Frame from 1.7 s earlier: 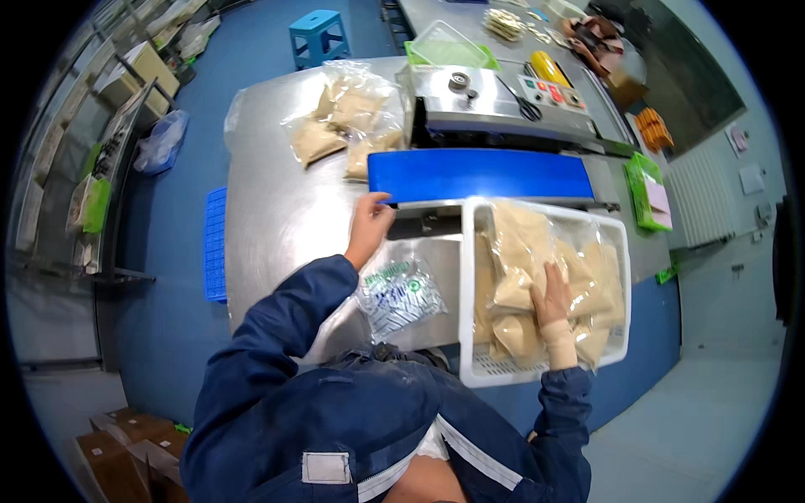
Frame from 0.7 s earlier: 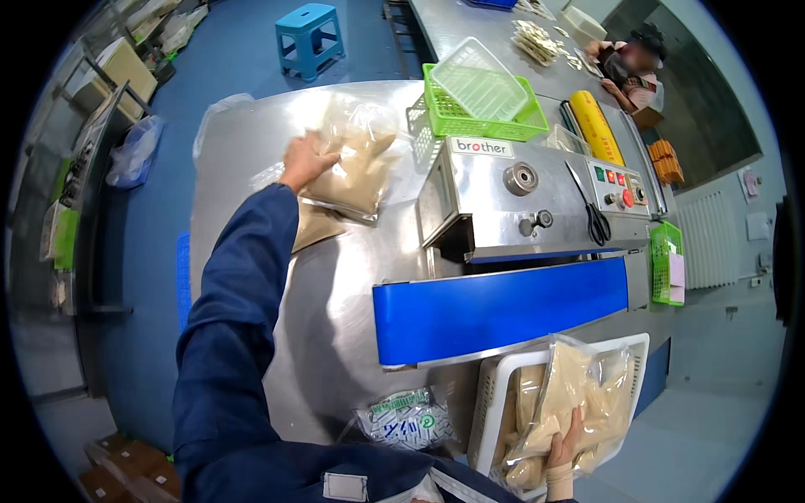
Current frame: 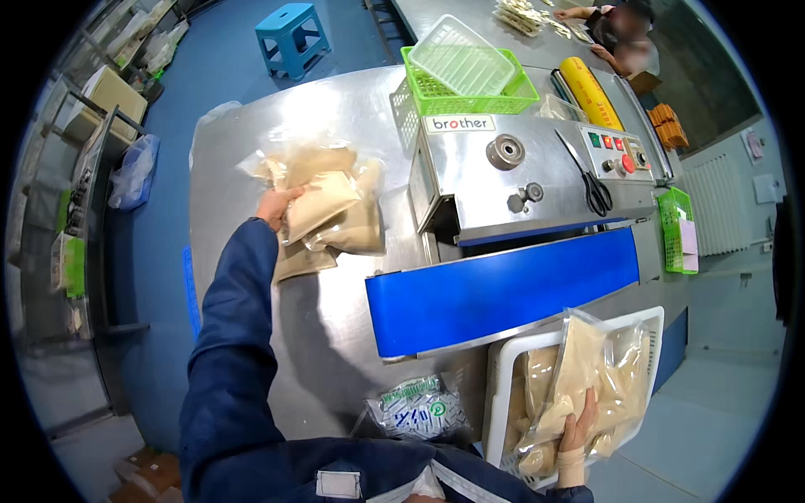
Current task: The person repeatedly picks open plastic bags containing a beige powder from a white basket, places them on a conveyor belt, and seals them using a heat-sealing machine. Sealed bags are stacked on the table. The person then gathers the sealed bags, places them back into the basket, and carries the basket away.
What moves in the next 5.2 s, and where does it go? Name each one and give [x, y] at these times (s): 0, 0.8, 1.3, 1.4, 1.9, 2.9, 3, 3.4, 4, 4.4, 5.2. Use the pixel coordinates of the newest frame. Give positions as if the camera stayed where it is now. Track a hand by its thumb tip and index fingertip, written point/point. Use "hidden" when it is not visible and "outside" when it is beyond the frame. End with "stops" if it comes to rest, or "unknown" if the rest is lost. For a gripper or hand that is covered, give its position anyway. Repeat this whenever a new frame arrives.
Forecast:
white plastic basket: [576, 397] [576, 397] [576, 397] [576, 397] [576, 397] [576, 397] [576, 397] [576, 397] [571, 394] [594, 390] [577, 392]
bunch of sealed bags of beige powder: [321, 204] [295, 241] [192, 248] [221, 262] [582, 421] [523, 375] [521, 374] [562, 409] [523, 402] [558, 390] [526, 414]
left hand: [298, 190]/[298, 188] [271, 251]/[276, 246] [174, 298]/[186, 283] [182, 313]/[196, 294] [573, 414]/[573, 402] [502, 428]/[477, 409] [498, 435]/[468, 420] [542, 465]/[531, 457] [541, 460]/[523, 453] [537, 448]/[536, 436] [641, 440]/[650, 428]
right hand: [571, 414]/[591, 391] [569, 414]/[589, 390] [556, 403]/[580, 383] [556, 402]/[580, 382] outside/[582, 492] [627, 417]/[631, 409] [635, 413]/[642, 403] [616, 377]/[630, 350] [563, 403]/[554, 379] [657, 366]/[664, 352] [684, 293]/[681, 285]

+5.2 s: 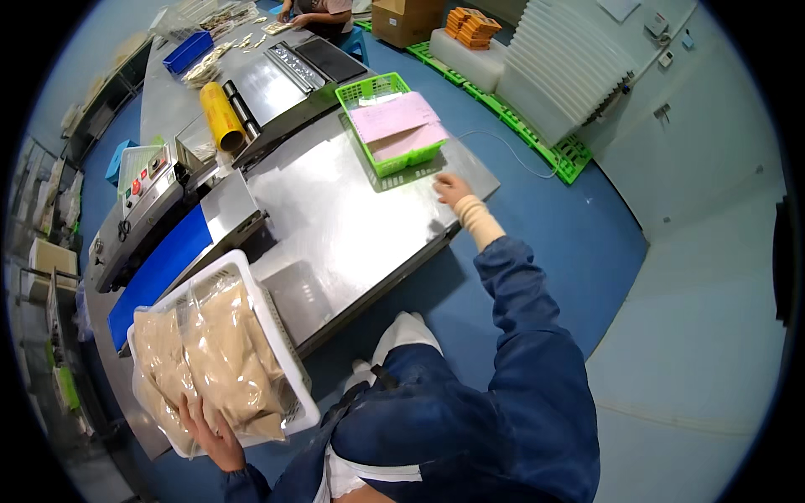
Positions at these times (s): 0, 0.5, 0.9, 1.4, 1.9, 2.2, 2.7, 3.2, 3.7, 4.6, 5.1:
white plastic basket: [220, 355] [220, 355] [220, 355] [220, 355] [220, 355] [220, 355] [220, 355] [220, 355] [220, 355] [215, 363] [275, 356]
bunch of sealed bags of beige powder: [182, 365] [182, 365] [182, 365] [182, 365] [182, 365] [182, 365] [182, 365] [188, 378] [189, 385] [191, 376] [225, 347]
pink paper slip: [405, 136] [408, 146] [448, 144] [261, 355] [200, 363] [188, 367] [204, 317] [208, 316] [216, 316] [246, 301] [330, 330]
left hand: [212, 417]/[196, 399] [275, 380]/[260, 357] [334, 323]/[326, 306] [257, 385]/[236, 376] [185, 400]/[172, 411] [169, 413]/[153, 413] [159, 382]/[144, 373] [147, 342]/[134, 328] [145, 345]/[140, 332] [178, 421]/[181, 420] [182, 368]/[183, 360]
right hand: [432, 185]/[434, 177] [445, 139]/[445, 138] [452, 178]/[441, 175] [344, 329]/[342, 334] [235, 335]/[237, 322] [217, 382]/[196, 372] [224, 317]/[221, 305] [207, 324]/[196, 304] [213, 313]/[212, 297] [209, 277]/[223, 266] [323, 278]/[345, 275]

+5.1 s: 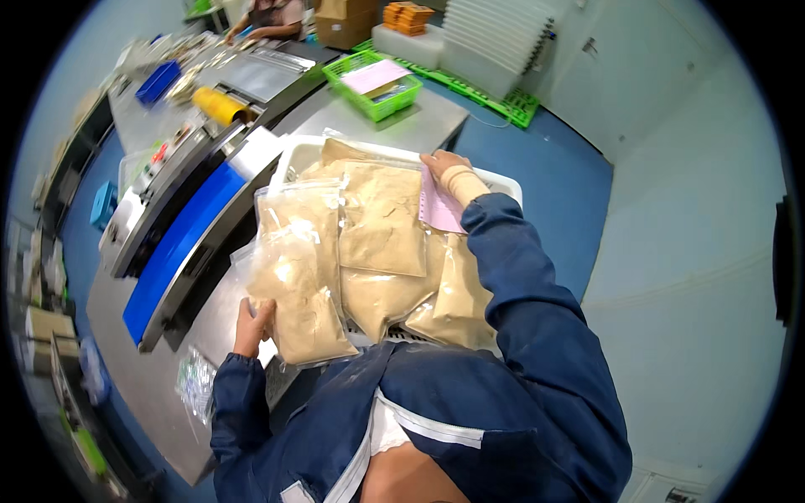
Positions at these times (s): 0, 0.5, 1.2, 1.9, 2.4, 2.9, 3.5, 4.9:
white plastic basket: [390, 249] [505, 229] [533, 167] [575, 121] [600, 120] [597, 138] [602, 143] [588, 158]
bunch of sealed bags of beige powder: [330, 258] [455, 225] [523, 157] [612, 106] stops
pink paper slip: [439, 204] [555, 220] [583, 167] [602, 139] [626, 149] [628, 147] [625, 156] [610, 168]
pale gray door with metal handle: [616, 82] [616, 82] [616, 82] [616, 82] [616, 82] [616, 82] [604, 69] [628, 115]
left hand: [275, 302]/[268, 302] [416, 236]/[400, 230] [537, 114]/[532, 106] [537, 82]/[528, 85] [572, 75]/[566, 79] [576, 65]/[573, 66] [573, 58]/[577, 55] [594, 106]/[598, 108]
right hand: [426, 156]/[435, 160] [561, 180]/[563, 191] [588, 141]/[587, 151] [606, 120]/[605, 131] [633, 135]/[632, 144] [639, 137]/[638, 146] [640, 154]/[638, 163] [627, 174]/[622, 183]

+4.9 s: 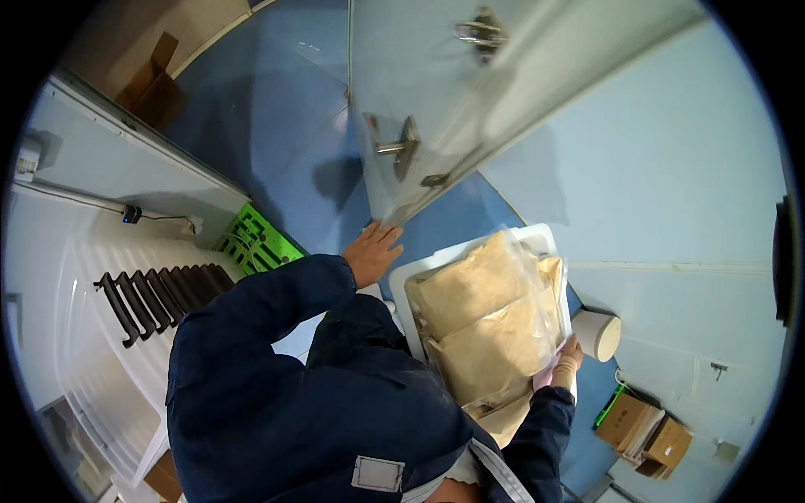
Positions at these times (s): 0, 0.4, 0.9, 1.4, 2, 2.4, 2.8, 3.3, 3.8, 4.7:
white plastic basket: [485, 329] [477, 329] [481, 308] [465, 282] [488, 225] [559, 258] [499, 135] [439, 83] [473, 122] [507, 83]
pink paper slip: [547, 371] [546, 365] [572, 332] [565, 302] [602, 229] [668, 243] [627, 66] outside outside [615, 53]
pale gray door with metal handle: [440, 94] [490, 92] [490, 92] [490, 92] [490, 92] [490, 92] [644, 436] [660, 405] [613, 430] hidden
left hand: [386, 261]/[398, 247] [355, 314]/[360, 296] [281, 370]/[272, 354] [295, 405]/[280, 394] [345, 388]/[336, 385] [498, 387]/[495, 384] [595, 446]/[594, 444] [635, 415]/[631, 416] [592, 448]/[590, 448] [414, 452]/[408, 451]
right hand: [574, 333]/[570, 339] [572, 327]/[569, 333] [600, 288]/[593, 290] [591, 266]/[587, 260] [625, 189]/[617, 180] [696, 248]/[676, 218] outside outside outside outside

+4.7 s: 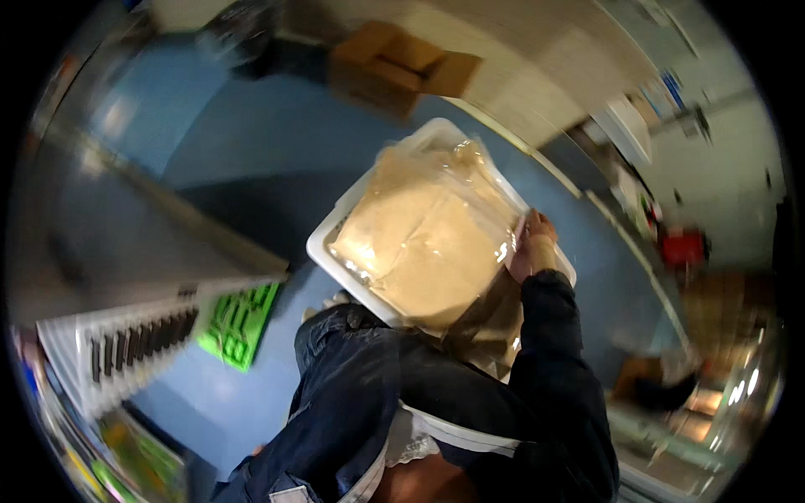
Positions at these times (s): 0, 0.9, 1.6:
white plastic basket: [438, 245] [583, 280] [638, 281]
pink paper slip: [516, 254] [588, 333] [631, 335]
left hand: [260, 413]/[256, 413] [551, 206]/[547, 225] [629, 222]/[625, 229]
right hand: [527, 213]/[532, 209] [614, 324]/[608, 332] [653, 345]/[643, 354]

